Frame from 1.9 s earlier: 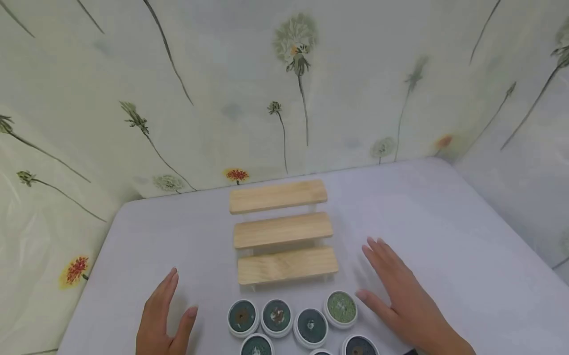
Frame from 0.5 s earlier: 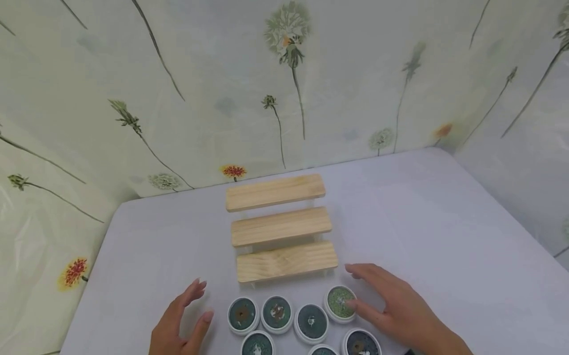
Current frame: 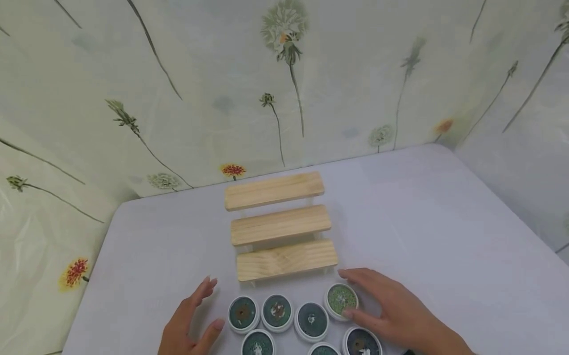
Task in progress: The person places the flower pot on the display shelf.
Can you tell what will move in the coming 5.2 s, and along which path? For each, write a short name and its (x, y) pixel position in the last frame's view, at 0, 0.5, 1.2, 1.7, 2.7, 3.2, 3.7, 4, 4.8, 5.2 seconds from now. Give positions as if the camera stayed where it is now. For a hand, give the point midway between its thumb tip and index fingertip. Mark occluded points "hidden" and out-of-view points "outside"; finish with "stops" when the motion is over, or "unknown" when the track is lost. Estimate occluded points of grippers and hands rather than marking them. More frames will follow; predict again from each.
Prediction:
white pot with light green top: (341, 301) (341, 301) (342, 302) (342, 302) (343, 300) (347, 289) (350, 284) (347, 289) stops
left hand: (232, 293) (241, 293) (257, 281) stops
right hand: (349, 288) (345, 294) (344, 297) (344, 296) (344, 293) (348, 281) (351, 277) (348, 284) stops

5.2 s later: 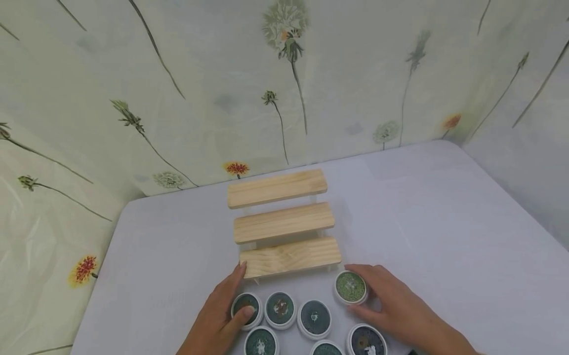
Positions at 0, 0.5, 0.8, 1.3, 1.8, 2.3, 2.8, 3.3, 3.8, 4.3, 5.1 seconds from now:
white pot with light green top: (350, 289) (351, 288) (350, 291) (349, 288) (348, 288) (349, 288) (348, 288) (347, 288) (359, 276) (361, 250) (348, 188)
right hand: (354, 284) (355, 283) (354, 285) (354, 286) (354, 284) (354, 284) (352, 283) (353, 283) (361, 273) (363, 248) (354, 190)

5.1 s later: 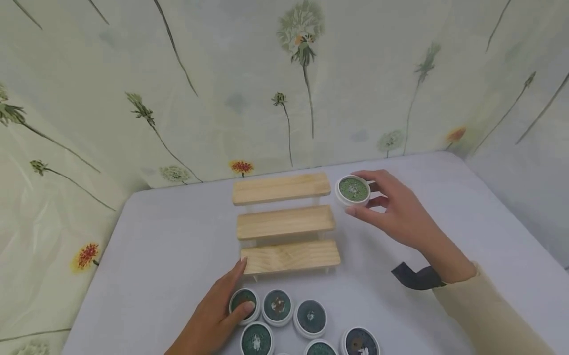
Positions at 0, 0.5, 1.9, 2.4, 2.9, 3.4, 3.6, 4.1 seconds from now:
white pot with light green top: (353, 191) (326, 175) (273, 177) (251, 180) (243, 182) stops
right hand: (358, 194) (336, 176) (285, 179) (263, 183) (257, 184) (266, 179) (273, 178) (296, 202)

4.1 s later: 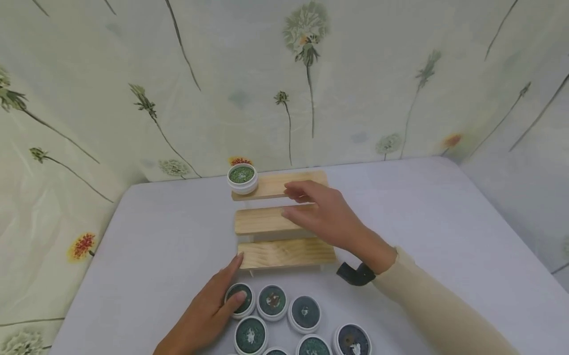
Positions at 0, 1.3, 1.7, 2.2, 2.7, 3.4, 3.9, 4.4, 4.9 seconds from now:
white pot with dark green top and small white motif: (305, 314) (305, 314) (304, 312) (304, 313) (305, 309) (307, 296) (312, 278) (317, 261) (306, 214)
right hand: (296, 200) (316, 299) (316, 305) (316, 307) (316, 305) (315, 291) (319, 275) (324, 259) (314, 213)

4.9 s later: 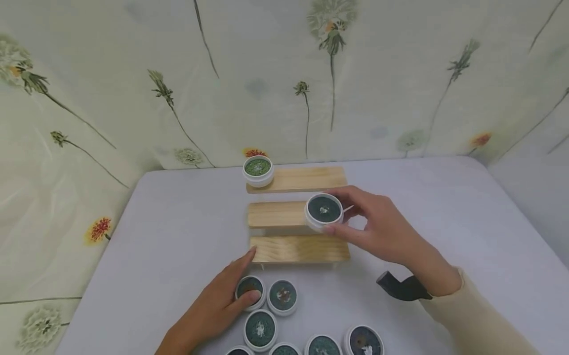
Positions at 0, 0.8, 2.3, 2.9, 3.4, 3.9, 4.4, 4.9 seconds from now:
white pot with dark green top and small white motif: (324, 212) (302, 168) (296, 169) stops
white pot with dark green top and brown-white motif: (283, 297) (283, 297) (283, 297) (283, 297) (283, 297) (283, 300) (286, 304) (292, 307)
right hand: (333, 212) (311, 170) (316, 168) (293, 265) (290, 298) (294, 296) (298, 298) (305, 304)

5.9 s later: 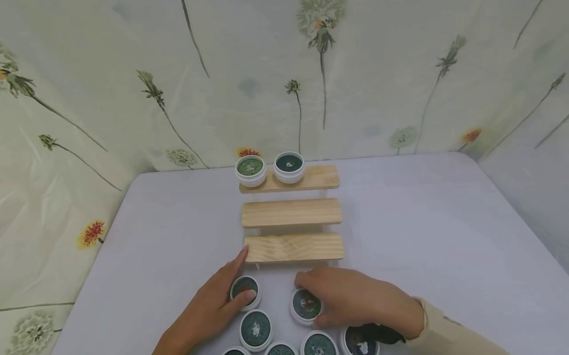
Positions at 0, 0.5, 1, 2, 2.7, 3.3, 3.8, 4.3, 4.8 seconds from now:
white pot with dark green top and brown-white motif: (307, 305) (314, 290) (316, 256) (329, 170) (326, 165) stops
right hand: (317, 306) (323, 287) (324, 254) (341, 172) (337, 165) (347, 192) (349, 233) (355, 262) (360, 295)

